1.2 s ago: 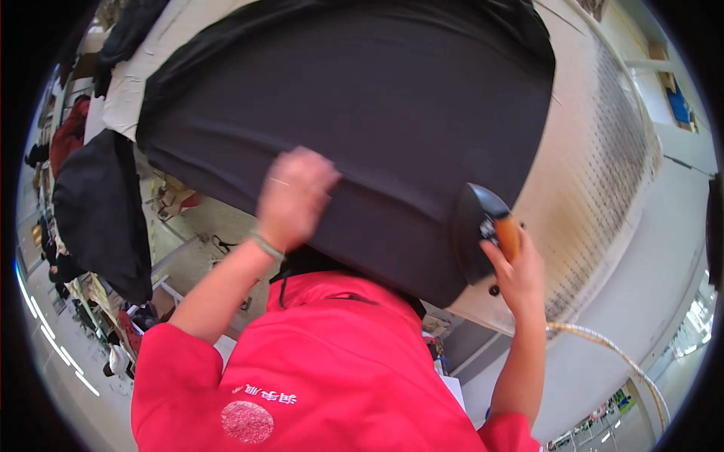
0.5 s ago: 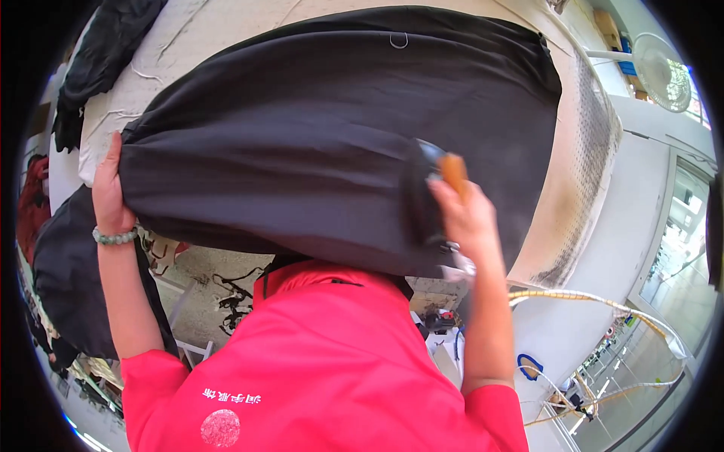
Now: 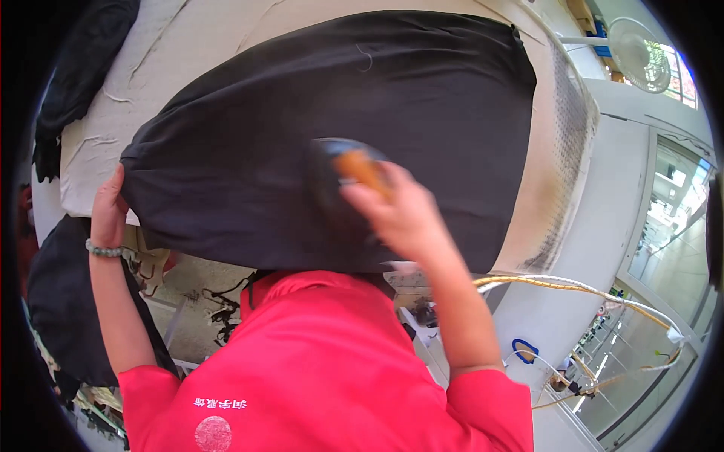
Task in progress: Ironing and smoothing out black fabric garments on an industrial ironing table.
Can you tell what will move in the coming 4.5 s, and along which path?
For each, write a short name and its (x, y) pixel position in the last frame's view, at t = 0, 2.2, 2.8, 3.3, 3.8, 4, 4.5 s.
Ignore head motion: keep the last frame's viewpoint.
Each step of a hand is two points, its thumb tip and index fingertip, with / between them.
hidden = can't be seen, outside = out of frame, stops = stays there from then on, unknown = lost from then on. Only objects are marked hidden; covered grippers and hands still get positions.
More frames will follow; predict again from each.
black skirt: (334, 136) (335, 127) (330, 128) (394, 173) (380, 185) (368, 193) (418, 183)
steam iron with wooden handle: (348, 186) (393, 189) (542, 212) stops
left hand: (117, 164)/(139, 162) (83, 146)/(103, 130) (81, 150)/(101, 136) (112, 167)/(123, 156) (172, 185)/(161, 173) (214, 163)/(208, 160) (237, 156)/(231, 163)
right hand: (352, 187)/(379, 170) (382, 203)/(400, 186) (547, 201)/(559, 198) (521, 264)/(514, 270) (517, 219)/(519, 214) (513, 146)/(528, 144) (559, 160)/(552, 158)

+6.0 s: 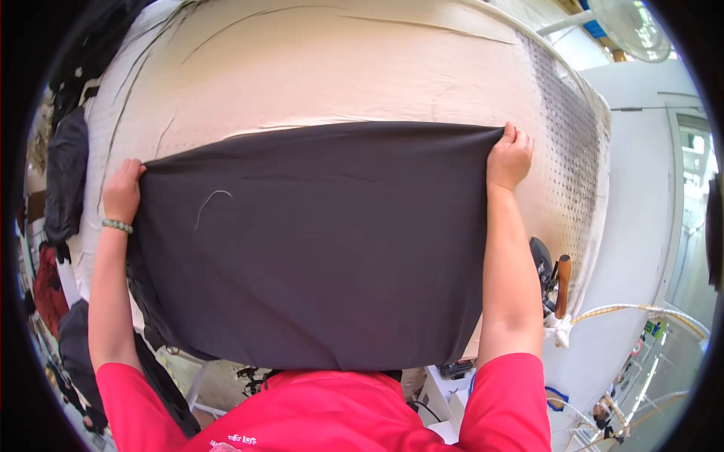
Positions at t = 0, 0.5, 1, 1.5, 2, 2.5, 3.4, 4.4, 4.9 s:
black skirt: (317, 249) (344, 267) (381, 253) (401, 271) (370, 266) (330, 257) (355, 265) (366, 249) (414, 287)
steam iron with wooden handle: (547, 277) (547, 277) (547, 277) (547, 277) (532, 269) (455, 183) (496, 239) (549, 208) (549, 208)
left hand: (138, 166)/(136, 167) (375, 229)/(392, 186) (466, 165)/(475, 141) (479, 161)/(479, 125) (462, 326)/(472, 309) (472, 329)/(469, 323) (461, 360)/(460, 356) (444, 228)/(461, 206) (480, 335)/(499, 308)
right hand: (507, 123)/(510, 131) (515, 148)/(521, 149) (452, 328)/(455, 337) (469, 341)/(473, 341) (539, 264)/(543, 254) (462, 168)/(466, 162) (521, 255)/(517, 243) (458, 345)/(465, 353) (552, 249)/(567, 230)

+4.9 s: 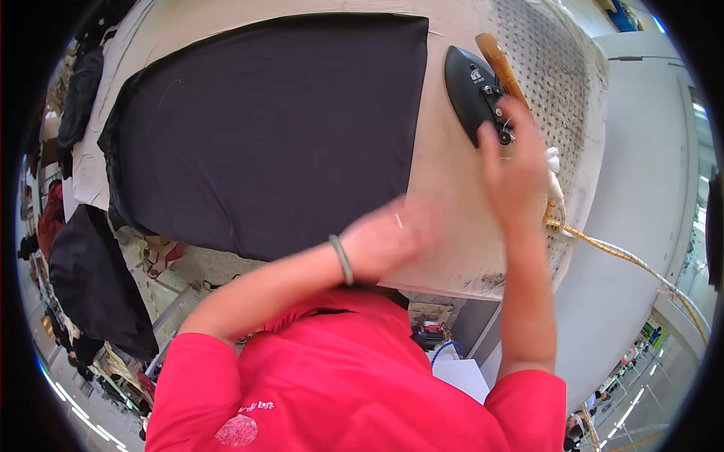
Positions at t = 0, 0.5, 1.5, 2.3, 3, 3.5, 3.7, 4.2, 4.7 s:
black skirt: (271, 136) (271, 136) (271, 136) (229, 140) (213, 127) (189, 140) (217, 136) (244, 147) (273, 142)
steam iron with wooden handle: (481, 93) (474, 159) (460, 141) (412, 100) (138, 142) (282, 99) (138, 154) (348, 139) (485, 182)
left hand: (412, 260)/(437, 227) (398, 241)/(421, 202) (416, 35)/outside (119, 135)/(134, 135) (104, 130)/(114, 128) (64, 137)/(77, 127) (81, 126)/(93, 123) (89, 146)/(91, 144) (82, 148)/(90, 142)
right hand: (487, 130)/(504, 104) (494, 160)/(508, 149) (465, 130)/(487, 131) (431, 62)/(442, 99) (114, 165)/(146, 146) (299, 66)/(303, 98) (114, 177)/(144, 171) (358, 121)/(373, 148) (418, 186)/(436, 182)

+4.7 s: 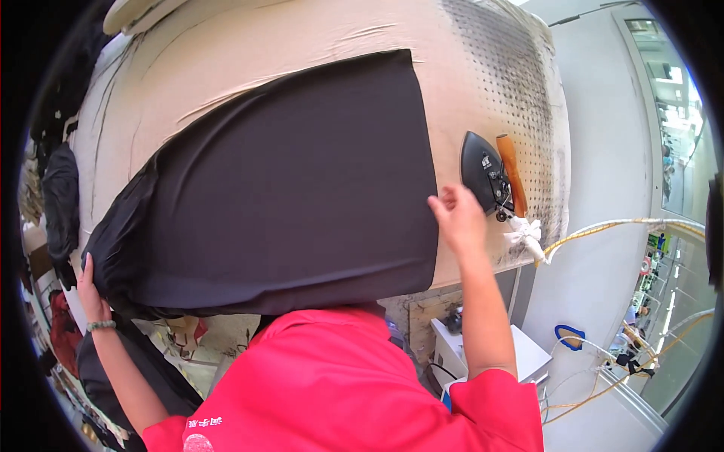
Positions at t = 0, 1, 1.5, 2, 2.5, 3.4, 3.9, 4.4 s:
black skirt: (277, 198) (274, 197) (276, 212) (246, 246) (231, 444) (280, 220) (278, 214) (285, 228)
left hand: (86, 258)/(90, 250) (87, 265)/(94, 254) (82, 273)/(92, 260) (98, 311)/(107, 297) (94, 382)/(90, 369) (100, 214)/(103, 216) (333, 208)/(328, 173) (301, 197)/(287, 164)
right hand: (436, 200)/(448, 192) (397, 227)/(401, 221) (410, 181)/(417, 167) (466, 125)/(456, 126) (630, 307)/(619, 299) (444, 112)/(435, 122) (444, 147)/(443, 139) (390, 178)/(404, 154)

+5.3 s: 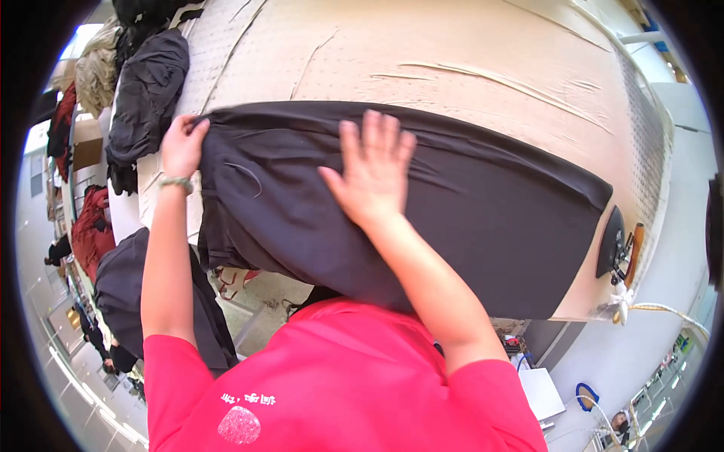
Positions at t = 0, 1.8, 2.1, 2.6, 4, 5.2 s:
black skirt: (390, 209) (521, 232) (521, 232) (521, 232) (350, 190) (293, 185)
steam iron with wooden handle: (619, 246) (619, 246) (613, 248) (595, 232) (518, 230) (343, 138)
left hand: (203, 122)/(198, 117) (546, 241)/(571, 213) (570, 212)/(592, 196) (523, 243)/(551, 212) (214, 123)/(228, 120) (210, 122)/(222, 135)
right hand: (327, 175)/(353, 124) (613, 207)/(631, 188) (618, 251)/(621, 254) (605, 241)/(608, 229) (528, 226)/(543, 214) (358, 145)/(371, 135)

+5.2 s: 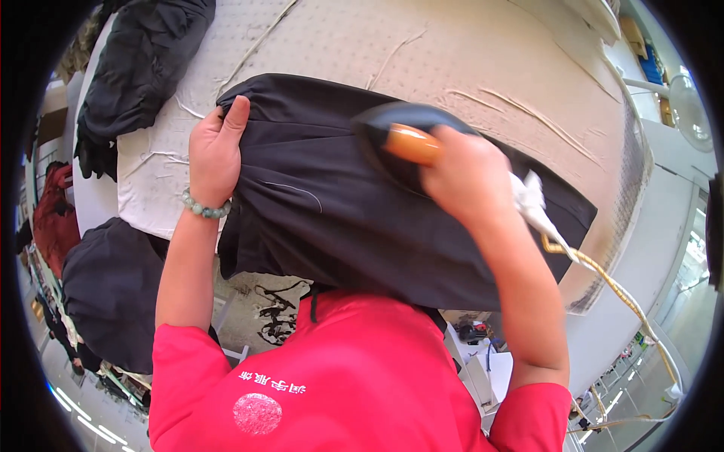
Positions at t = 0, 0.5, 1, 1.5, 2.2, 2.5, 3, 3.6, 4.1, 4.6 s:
black skirt: (385, 203) (379, 210) (374, 216) (374, 210) (377, 217) (383, 222) (393, 221) (398, 217) (439, 219) (426, 214)
steam iron with wooden handle: (416, 147) (417, 159) (378, 143) (438, 166) (372, 139) (417, 160) (402, 160) (554, 234) (585, 265) (589, 245)
left hand: (243, 94)/(253, 114) (260, 122)/(268, 115) (247, 125)/(257, 119) (246, 127)/(253, 106) (252, 143)/(251, 98) (246, 146)/(246, 100) (243, 121)/(253, 117) (350, 139)/(336, 133) (347, 134)/(336, 135) (236, 116)/(206, 124)
right hand: (435, 159)/(446, 150) (420, 172)/(448, 145) (386, 157)/(403, 147) (440, 168)/(468, 144) (388, 152)/(398, 151) (425, 165)/(450, 151) (404, 173)/(431, 159) (559, 228)/(564, 231) (596, 258)/(592, 269) (602, 235)/(612, 232)

